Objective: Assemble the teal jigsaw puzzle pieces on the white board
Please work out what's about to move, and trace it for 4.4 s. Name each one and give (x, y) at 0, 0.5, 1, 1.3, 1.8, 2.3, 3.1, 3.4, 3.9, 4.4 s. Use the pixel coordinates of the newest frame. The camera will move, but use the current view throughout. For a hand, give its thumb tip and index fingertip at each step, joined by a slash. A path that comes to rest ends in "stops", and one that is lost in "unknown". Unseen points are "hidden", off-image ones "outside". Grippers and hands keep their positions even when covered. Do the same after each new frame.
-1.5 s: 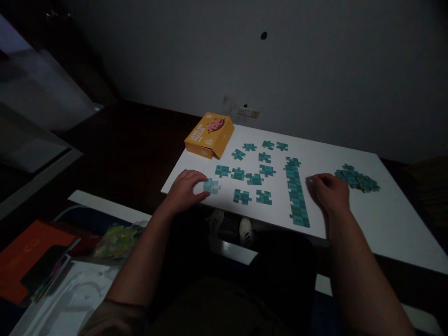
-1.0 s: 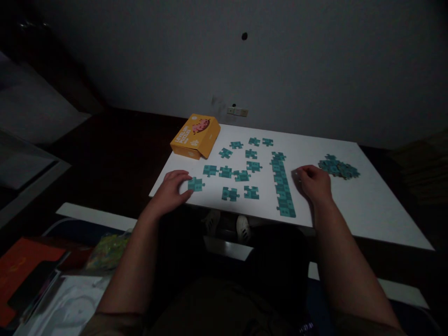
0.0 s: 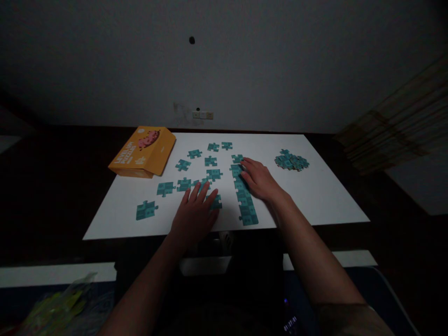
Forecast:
teal puzzle piece: (237, 159) (238, 150) (239, 154) (234, 173) (229, 204) (220, 207) (208, 212) (201, 206) (202, 204) hidden
teal puzzle piece: (217, 202) (217, 202) (217, 202) (217, 202) (217, 202) (217, 202) (217, 202) (209, 191) (213, 195) (232, 214)
teal puzzle piece: hidden hidden hidden hidden hidden hidden (194, 195) (188, 192) (189, 191) (184, 189)
teal puzzle piece: (201, 183) (202, 174) (202, 172) (197, 175) stops
teal puzzle piece: (184, 185) (185, 178) (180, 175) stops
left hand: (214, 209)/(218, 192) (216, 202)/(217, 185) (217, 197)/(215, 180) (215, 195)/(211, 178) (216, 199)/(217, 183) (219, 214)/(219, 201) (192, 199)/(191, 190) (185, 197)/(186, 187) (196, 208)/(197, 207) (214, 213)/(216, 204)
right hand: (241, 174)/(236, 164) (241, 157)/(237, 154) (243, 154)/(242, 149) (238, 169)/(239, 163) (234, 200)/(235, 194) (227, 202)/(225, 198) (208, 213)/(206, 203) (215, 197)/(214, 194) (218, 201)/(213, 181) (235, 206)/(234, 193)

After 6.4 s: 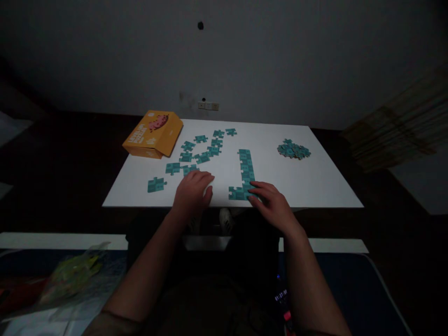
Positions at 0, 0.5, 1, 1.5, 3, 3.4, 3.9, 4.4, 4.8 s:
teal puzzle piece: (214, 150) (214, 150) (215, 154) (217, 157) (230, 147) (227, 149) (228, 150) (227, 149) (221, 151)
left hand: (210, 186)/(215, 178) (203, 186)/(207, 177) (203, 185)/(208, 177) (203, 185)/(207, 176) (230, 150)/(232, 141) (227, 150)/(226, 145) (221, 144)/(224, 140) (213, 146)/(217, 141) (211, 147)/(214, 133)
right hand: (250, 197)/(246, 192) (241, 172)/(236, 170) (222, 160)/(219, 158) (222, 167)/(216, 162) (233, 142)/(233, 139) (242, 137)/(238, 139) (248, 148)/(239, 146) (234, 153)/(233, 148) (228, 154)/(226, 150)

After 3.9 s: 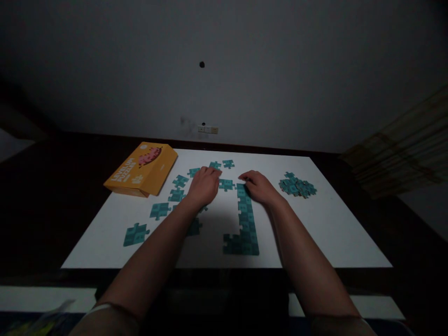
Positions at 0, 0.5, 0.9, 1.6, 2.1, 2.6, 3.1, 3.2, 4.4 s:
teal puzzle piece: (226, 185) (225, 185) (218, 186) (210, 187) hidden hidden hidden hidden hidden
teal puzzle piece: hidden hidden hidden (213, 175) (222, 185) (231, 190) (229, 196) (229, 196) (224, 193)
left hand: (218, 180)/(222, 174) (209, 181)/(214, 174) (207, 180)/(211, 165) (210, 172)/(212, 163) (222, 177)/(224, 173) (223, 189)/(225, 187) (226, 196)/(229, 190) stops
right hand: (248, 182)/(238, 179) (233, 189)/(231, 182) (226, 190)/(224, 184) (222, 189)/(217, 183) (227, 184)/(225, 176) (227, 184)/(230, 181) (230, 190)/(227, 189) (230, 189)/(228, 188) (227, 168)/(227, 158)

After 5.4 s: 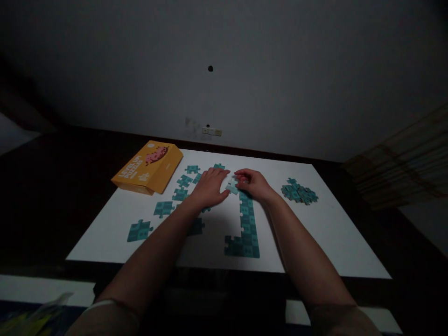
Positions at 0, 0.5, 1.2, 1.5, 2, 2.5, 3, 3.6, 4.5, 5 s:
teal puzzle piece: (219, 167) (219, 167) (219, 167) (219, 167) (224, 168) (231, 173) (232, 173) (218, 183) (237, 178) (239, 175)
left hand: (228, 190)/(230, 173) (228, 195)/(232, 182) (207, 178)/(210, 163) (210, 174)/(213, 168) (219, 173)/(224, 164) (232, 178)/(230, 170) (230, 175)/(232, 169) (215, 186)/(217, 184) (206, 179)/(210, 180) (223, 206)/(221, 191)
right hand: (236, 186)/(234, 175) (248, 183)/(241, 178) (248, 183)/(242, 179) (248, 182)/(241, 178) (247, 181)/(241, 177) (246, 181)/(241, 177) (246, 181)/(241, 177) (239, 183)/(234, 181) (243, 181)/(239, 173) (249, 183)/(250, 186)

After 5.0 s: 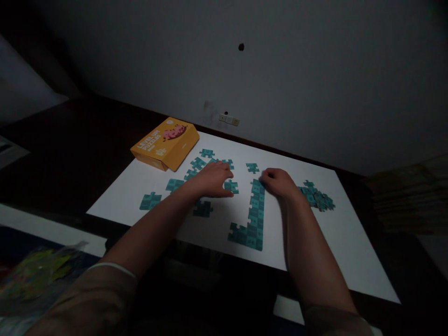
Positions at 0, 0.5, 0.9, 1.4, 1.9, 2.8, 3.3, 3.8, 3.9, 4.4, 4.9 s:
teal puzzle piece: (232, 187) (232, 185) (237, 181) (241, 181) (240, 183) (242, 184) (242, 183) (241, 183) (240, 184) (237, 189) (212, 189)
left hand: (232, 194)/(232, 180) (232, 192)/(232, 180) (238, 187)/(238, 176) (240, 186)/(242, 177) (241, 187)/(244, 182) (239, 185)/(244, 182) (241, 189)/(241, 180) (241, 189)/(245, 179) (241, 192)/(246, 181) (237, 183)/(240, 185) (231, 189)/(232, 188)
right hand: (262, 177)/(263, 180) (262, 186)/(258, 181) (255, 185)/(253, 181) (254, 185)/(252, 181) (254, 186)/(252, 181) (254, 185)/(252, 180) (254, 186)/(251, 180) (254, 185)/(253, 179) (254, 184)/(253, 178) (256, 180)/(256, 176) (268, 169)/(264, 169)

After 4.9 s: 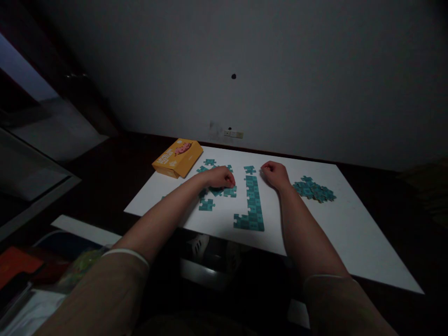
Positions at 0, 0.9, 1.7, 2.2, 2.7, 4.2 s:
teal puzzle piece: hidden (196, 178) (216, 178) (237, 195) (237, 194) (236, 200)
left hand: (231, 188)/(232, 188) (197, 172)/(197, 173) (215, 173)/(219, 173) (224, 181)/(229, 182) (209, 196)/(211, 186) (222, 195)/(235, 185)
right hand: (264, 170)/(261, 170) (262, 169)/(261, 171) (262, 168)/(261, 170) (262, 168)/(261, 170) (238, 196)/(236, 188) (238, 202)/(236, 193)

